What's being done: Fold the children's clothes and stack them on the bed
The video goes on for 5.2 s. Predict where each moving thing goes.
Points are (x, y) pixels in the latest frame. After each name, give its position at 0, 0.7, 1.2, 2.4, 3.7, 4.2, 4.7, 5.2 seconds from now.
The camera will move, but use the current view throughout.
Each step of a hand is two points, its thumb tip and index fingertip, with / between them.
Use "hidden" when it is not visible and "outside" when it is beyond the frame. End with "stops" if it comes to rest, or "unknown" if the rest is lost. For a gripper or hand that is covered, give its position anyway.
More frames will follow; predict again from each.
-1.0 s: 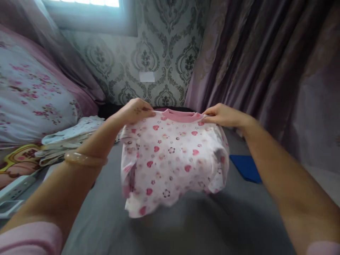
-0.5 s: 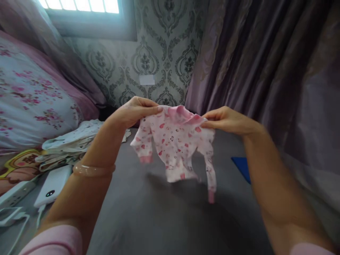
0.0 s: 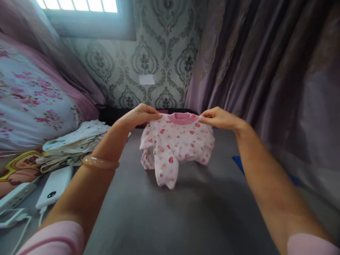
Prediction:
pink heart-patterned child's long-sleeve shirt: (177, 142) (180, 138) (180, 138) (171, 189) (171, 174) (173, 174) (171, 172) (169, 174)
left hand: (160, 115)/(160, 117) (161, 110)/(160, 112) (159, 107)/(157, 106) (158, 150)/(155, 152) (172, 152)/(169, 146) (180, 148)/(181, 147) (192, 151)/(193, 148) (198, 155)/(194, 147)
right hand: (200, 122)/(202, 125) (203, 109)/(202, 111) (211, 111)/(217, 112) (189, 152)/(192, 152) (191, 145)/(189, 145) (210, 170)/(214, 169) (217, 172)/(213, 164) (243, 166)/(237, 162)

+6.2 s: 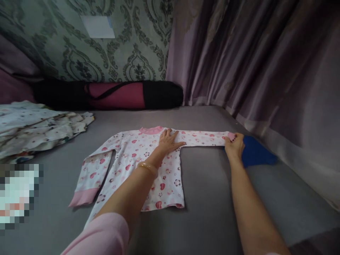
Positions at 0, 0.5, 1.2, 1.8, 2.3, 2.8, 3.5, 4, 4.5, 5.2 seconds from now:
left hand: (185, 143)/(178, 131) (186, 144)/(178, 130) (185, 143)/(177, 130) (87, 170)/(80, 175) (84, 172)/(82, 173) (33, 137)/(41, 128) (43, 132)/(43, 125) (60, 143)/(65, 137) (78, 147)/(77, 142) (97, 202)/(93, 212)

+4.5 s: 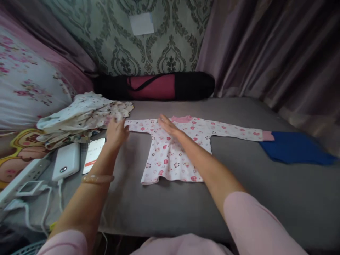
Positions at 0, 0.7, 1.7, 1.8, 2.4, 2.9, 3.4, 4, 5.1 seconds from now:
left hand: (129, 127)/(127, 123) (147, 168)/(143, 175) (143, 170)/(143, 165) (144, 171)/(144, 166) (152, 143)/(150, 148) (155, 143)/(154, 141) (153, 144)/(154, 142) (167, 149)/(167, 138) (171, 172)/(172, 157)
right hand: (158, 120)/(160, 116) (211, 170)/(217, 180) (217, 172)/(211, 169) (218, 172)/(211, 170) (212, 155)/(215, 162) (213, 156)/(213, 155) (214, 156)/(211, 157) (188, 149)/(188, 138) (190, 177)/(183, 164)

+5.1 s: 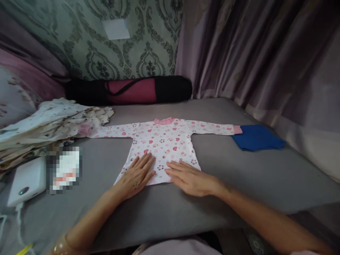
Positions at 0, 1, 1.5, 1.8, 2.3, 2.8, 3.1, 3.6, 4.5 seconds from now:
left hand: (154, 173)/(156, 158) (165, 152)/(165, 150) (189, 128)/(187, 122) (192, 132)/(187, 120) (192, 134)/(188, 121) (175, 119)/(172, 116) (145, 113)/(154, 119) (155, 119)/(154, 114) (147, 125)/(147, 117)

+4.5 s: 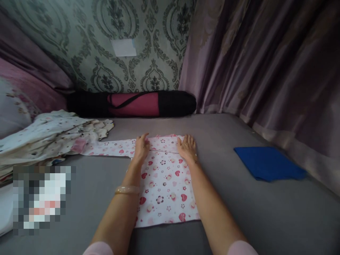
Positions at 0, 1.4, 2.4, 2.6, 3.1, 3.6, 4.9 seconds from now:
left hand: (146, 142)/(148, 134) (147, 143)/(143, 142) (144, 141)/(140, 139) (147, 140)/(144, 134) (160, 145)/(153, 138) (162, 146)/(159, 139) (158, 143)/(154, 141)
right hand: (179, 139)/(187, 135) (182, 137)/(179, 129) (191, 137)/(189, 132) (181, 138)/(185, 132) (177, 141)/(185, 136) (165, 147)/(164, 139) (185, 145)/(187, 139)

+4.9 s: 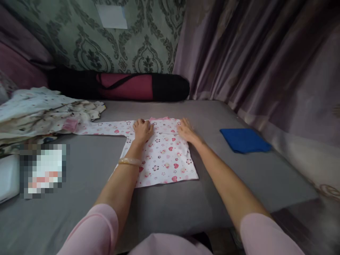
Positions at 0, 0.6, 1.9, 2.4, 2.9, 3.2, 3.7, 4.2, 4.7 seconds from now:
left hand: (153, 124)/(149, 122) (151, 125)/(149, 122) (117, 181)/(123, 171) (113, 181)/(115, 170) (112, 180)/(110, 168) (113, 179)/(109, 167) (114, 179)/(112, 170) (124, 162)/(125, 152) (141, 130)/(144, 125)
right hand: (178, 125)/(180, 121) (199, 185)/(188, 169) (140, 130)/(138, 124) (128, 127)/(130, 121) (79, 134)/(70, 128) (65, 138)/(65, 125) (122, 95)/(129, 93) (173, 112)/(175, 108) (179, 125)/(179, 119)

